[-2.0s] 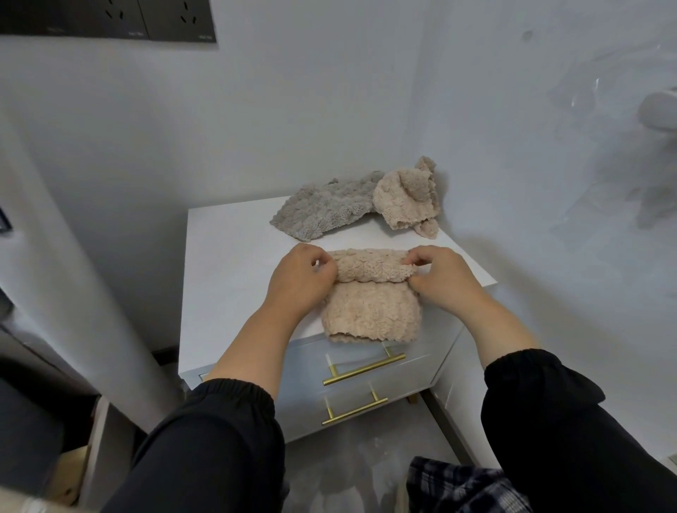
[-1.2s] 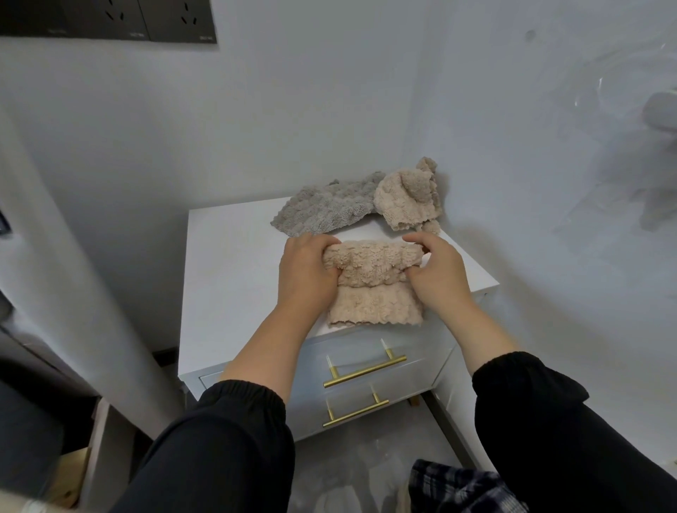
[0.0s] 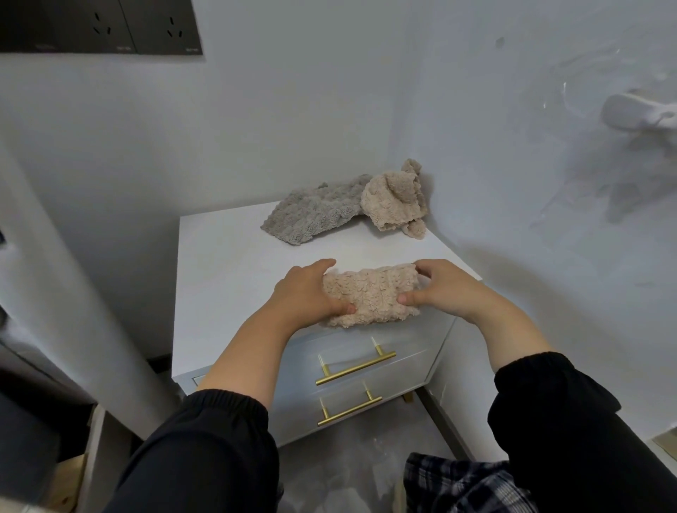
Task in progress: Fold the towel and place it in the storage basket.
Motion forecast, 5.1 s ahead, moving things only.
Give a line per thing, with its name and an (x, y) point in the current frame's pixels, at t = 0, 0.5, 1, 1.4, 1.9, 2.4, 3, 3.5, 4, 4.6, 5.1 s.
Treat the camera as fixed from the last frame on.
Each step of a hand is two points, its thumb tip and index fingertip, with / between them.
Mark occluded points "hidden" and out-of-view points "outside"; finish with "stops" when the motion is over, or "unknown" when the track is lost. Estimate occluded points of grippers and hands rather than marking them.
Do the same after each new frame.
beige textured towel: (370, 294) (384, 273) (455, 277) (635, 336) outside outside outside outside outside outside outside
left hand: (356, 307)/(335, 257) (376, 292)/(357, 272) (448, 300)/(435, 279) (597, 365)/(592, 335) outside outside outside outside outside outside outside
right hand: (392, 299)/(402, 288) (392, 274)/(387, 257) (461, 270)/(475, 255) (644, 318)/(652, 290) outside outside outside outside outside outside outside

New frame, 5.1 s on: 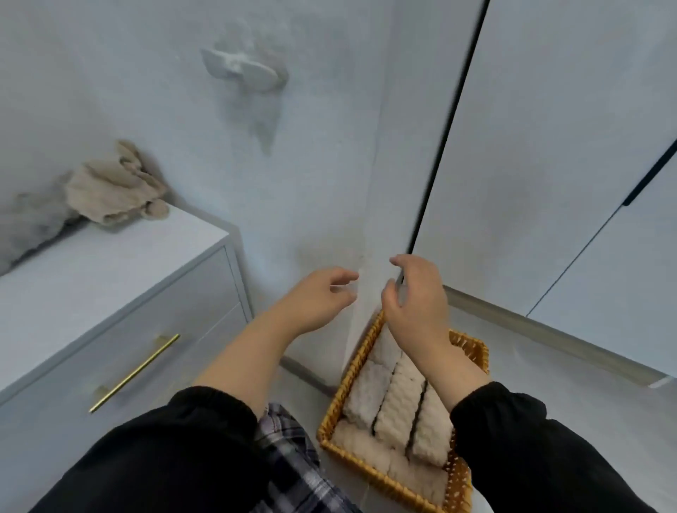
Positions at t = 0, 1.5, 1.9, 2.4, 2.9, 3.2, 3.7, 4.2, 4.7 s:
gray textured towel: (30, 224) (5, 226) outside outside outside (68, 329) (54, 333) (57, 345) (35, 342)
left hand: (355, 289)/(359, 271) outside/(5, 273) outside outside outside outside outside outside outside
right hand: (392, 277)/(391, 259) (112, 271)/(114, 237) (110, 247)/(115, 212) outside outside (127, 240)/(119, 245) (166, 215)/(174, 227) (183, 231)/(196, 240) (145, 222)/(137, 232)

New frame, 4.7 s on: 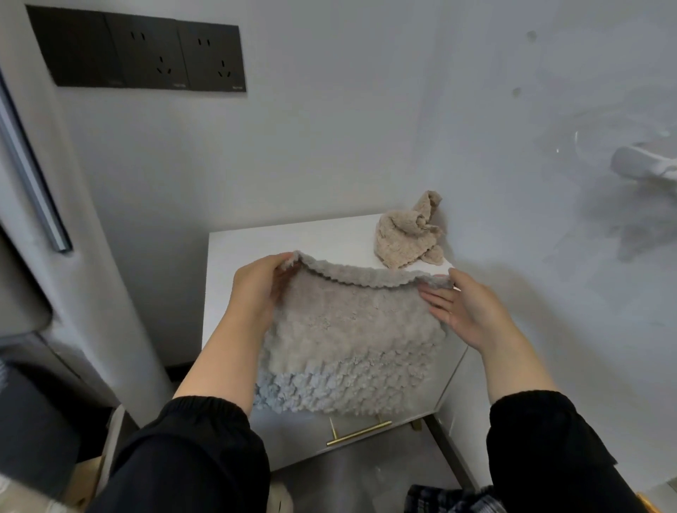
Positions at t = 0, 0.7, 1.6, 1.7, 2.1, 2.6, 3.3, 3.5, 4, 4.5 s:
gray textured towel: (352, 338) (360, 302) (357, 304) (358, 305) (362, 306) (339, 289) (345, 292) (344, 291) (344, 291) (393, 362)
left hand: (292, 256)/(297, 255) (283, 268)/(290, 263) (259, 275)/(278, 263) (255, 281)/(272, 274) (321, 289)/(324, 270) (326, 290)/(322, 271) (348, 291)/(343, 271) (344, 291)/(342, 271) (344, 295)/(344, 273) (378, 287)/(360, 311)
right hand: (443, 271)/(426, 274) (434, 289)/(428, 281) (438, 317)/(433, 307) (437, 323)/(432, 316) (442, 302)/(436, 301) (417, 294)/(416, 282) (427, 295)/(427, 298) (425, 316)/(425, 315) (424, 312)/(434, 333) (454, 274)/(455, 277)

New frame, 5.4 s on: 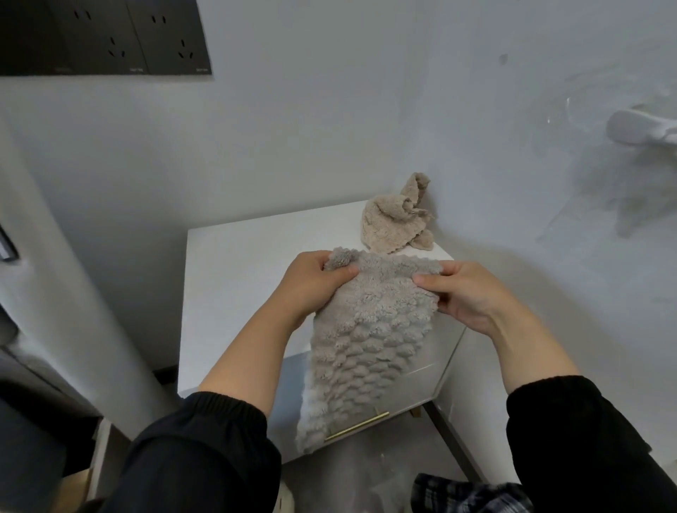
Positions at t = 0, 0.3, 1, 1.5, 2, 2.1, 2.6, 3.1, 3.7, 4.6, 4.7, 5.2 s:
gray textured towel: (370, 333) (355, 334) (363, 327) (363, 335) (365, 321) (365, 313) (367, 315) (368, 316) (362, 287) (364, 275) stops
left hand: (358, 266)/(358, 271) (322, 274)/(305, 281) (324, 255)/(326, 271) (325, 293)/(318, 261) (313, 280)/(327, 271) (313, 268)/(325, 259) (329, 271)/(328, 280) (336, 290)/(327, 263) (312, 281)/(322, 267) (312, 284)/(320, 270) (318, 285)/(324, 272) (336, 272)/(317, 259)
right hand: (410, 285)/(407, 275) (389, 268)/(404, 280) (397, 262)/(395, 264) (391, 293)/(395, 265) (401, 279)/(394, 267) (396, 270)/(390, 257) (402, 284)/(393, 275) (390, 290)/(393, 263) (400, 281)/(389, 262) (407, 282)/(395, 262) (405, 283)/(393, 263) (395, 270)/(403, 268)

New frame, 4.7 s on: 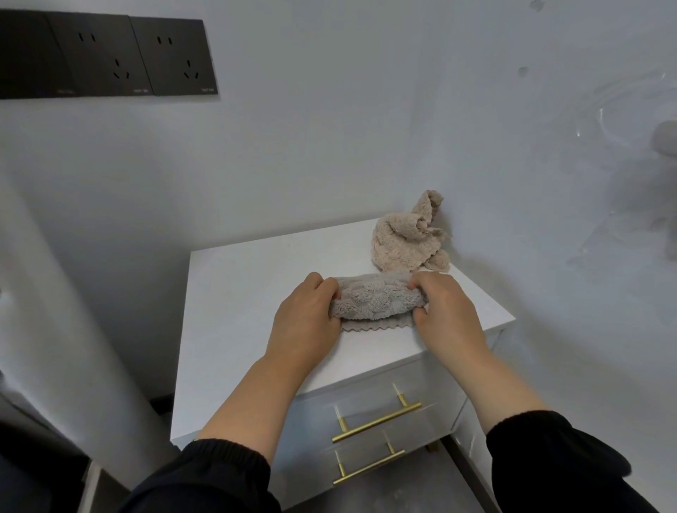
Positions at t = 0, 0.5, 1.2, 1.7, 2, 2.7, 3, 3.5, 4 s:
gray textured towel: (377, 299) (375, 300) (433, 303) outside outside outside outside outside outside
left hand: (327, 312)/(333, 297) (346, 298)/(326, 283) (426, 308)/(420, 290) outside outside outside outside outside outside
right hand: (422, 309)/(408, 287) (410, 295)/(419, 291) (455, 280)/(449, 276) outside outside outside outside outside outside

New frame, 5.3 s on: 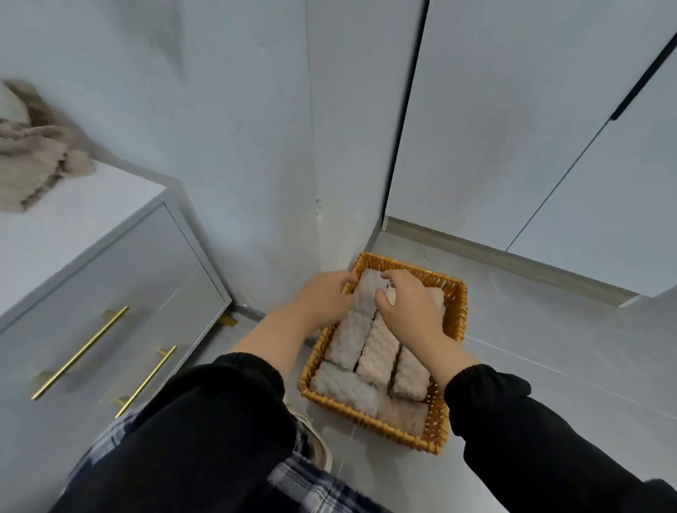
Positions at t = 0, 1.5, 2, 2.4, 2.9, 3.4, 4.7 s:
beige textured towel: (34, 150) (15, 162) outside (28, 305) (67, 275) (61, 279) (65, 291)
left hand: (354, 291)/(359, 275) outside outside outside (13, 247)/outside outside/(1, 215) outside
right hand: (377, 284)/(381, 269) (31, 214)/(32, 214) outside outside (51, 183)/(47, 186) (10, 218)/outside (143, 180)/(152, 194)

